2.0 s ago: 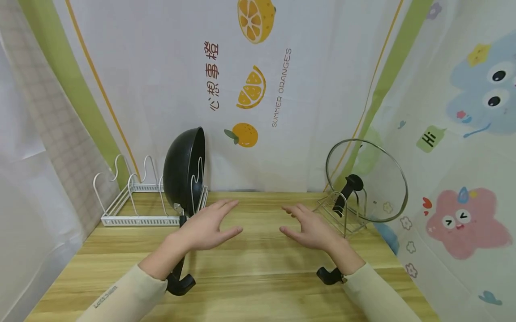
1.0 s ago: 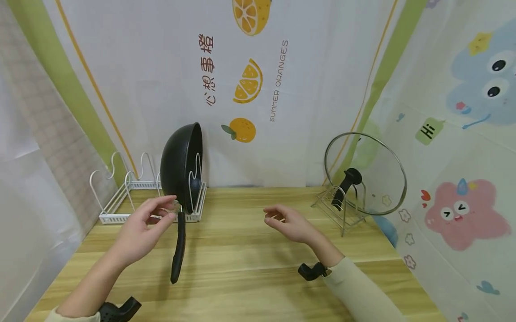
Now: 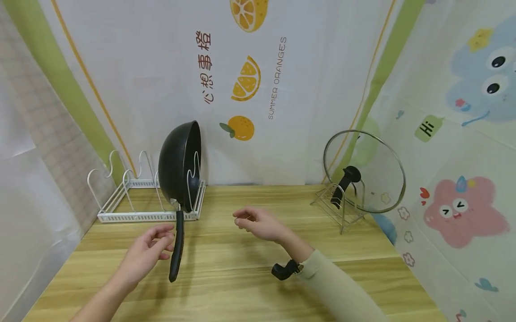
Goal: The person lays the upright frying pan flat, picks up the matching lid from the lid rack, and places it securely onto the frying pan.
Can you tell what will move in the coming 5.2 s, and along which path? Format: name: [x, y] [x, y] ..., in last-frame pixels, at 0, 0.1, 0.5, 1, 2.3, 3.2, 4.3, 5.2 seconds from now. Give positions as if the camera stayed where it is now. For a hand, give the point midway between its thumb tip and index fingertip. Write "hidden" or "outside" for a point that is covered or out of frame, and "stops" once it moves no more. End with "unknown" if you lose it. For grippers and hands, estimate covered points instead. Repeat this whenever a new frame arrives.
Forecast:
left hand: [170, 231] [171, 233] [180, 241] [187, 243] [185, 250] [185, 250] [182, 254] [181, 255]
right hand: [230, 219] [227, 220] [218, 218] [211, 215] [170, 223] [163, 217] [167, 221] [167, 221]

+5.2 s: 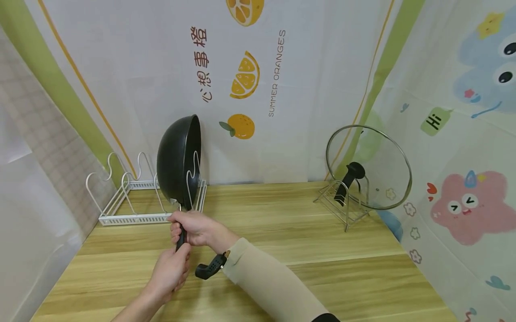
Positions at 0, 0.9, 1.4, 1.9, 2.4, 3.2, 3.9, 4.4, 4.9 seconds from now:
black frying pan: [179, 161] [173, 146] [168, 136] [165, 129] [171, 126] [188, 126] [206, 129] [220, 136] [229, 139]
left hand: [182, 258] [181, 254] [180, 253] [180, 253] [185, 252] [190, 253] [198, 252] stops
right hand: [167, 223] [165, 220] [163, 219] [161, 219] [167, 216] [175, 213] [186, 210] [192, 208] [196, 207]

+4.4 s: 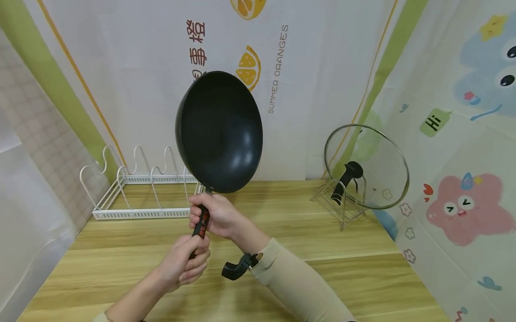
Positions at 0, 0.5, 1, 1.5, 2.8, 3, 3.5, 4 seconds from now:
black frying pan: [219, 132] [229, 136] [235, 141] [240, 145] [256, 161] [257, 162] [258, 168] [258, 170]
left hand: [196, 251] [196, 253] [195, 254] [193, 251] [186, 242] [186, 242] [188, 243] [195, 244]
right hand: [190, 205] [194, 204] [197, 205] [203, 197] [206, 196] [206, 197] [207, 199] [208, 201]

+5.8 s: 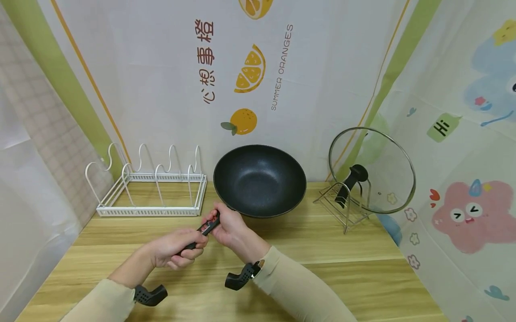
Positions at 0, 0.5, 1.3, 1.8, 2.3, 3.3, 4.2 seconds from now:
black frying pan: [260, 181] [259, 184] [258, 188] stops
left hand: [196, 245] [198, 246] [200, 247] [201, 247] [201, 247] [199, 240] [191, 235]

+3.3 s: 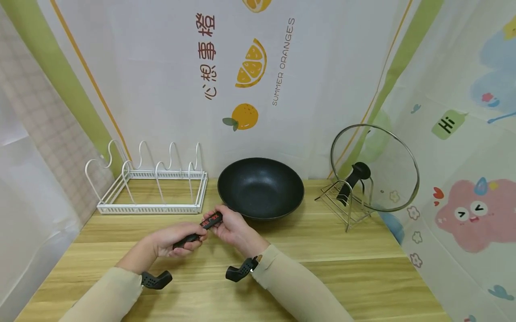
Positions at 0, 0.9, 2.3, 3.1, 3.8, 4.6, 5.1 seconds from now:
left hand: [199, 238] [192, 233] [193, 232] [196, 229] [199, 220] stops
right hand: [209, 207] [205, 206] [205, 208] [219, 231] [289, 187] [299, 180] [296, 180]

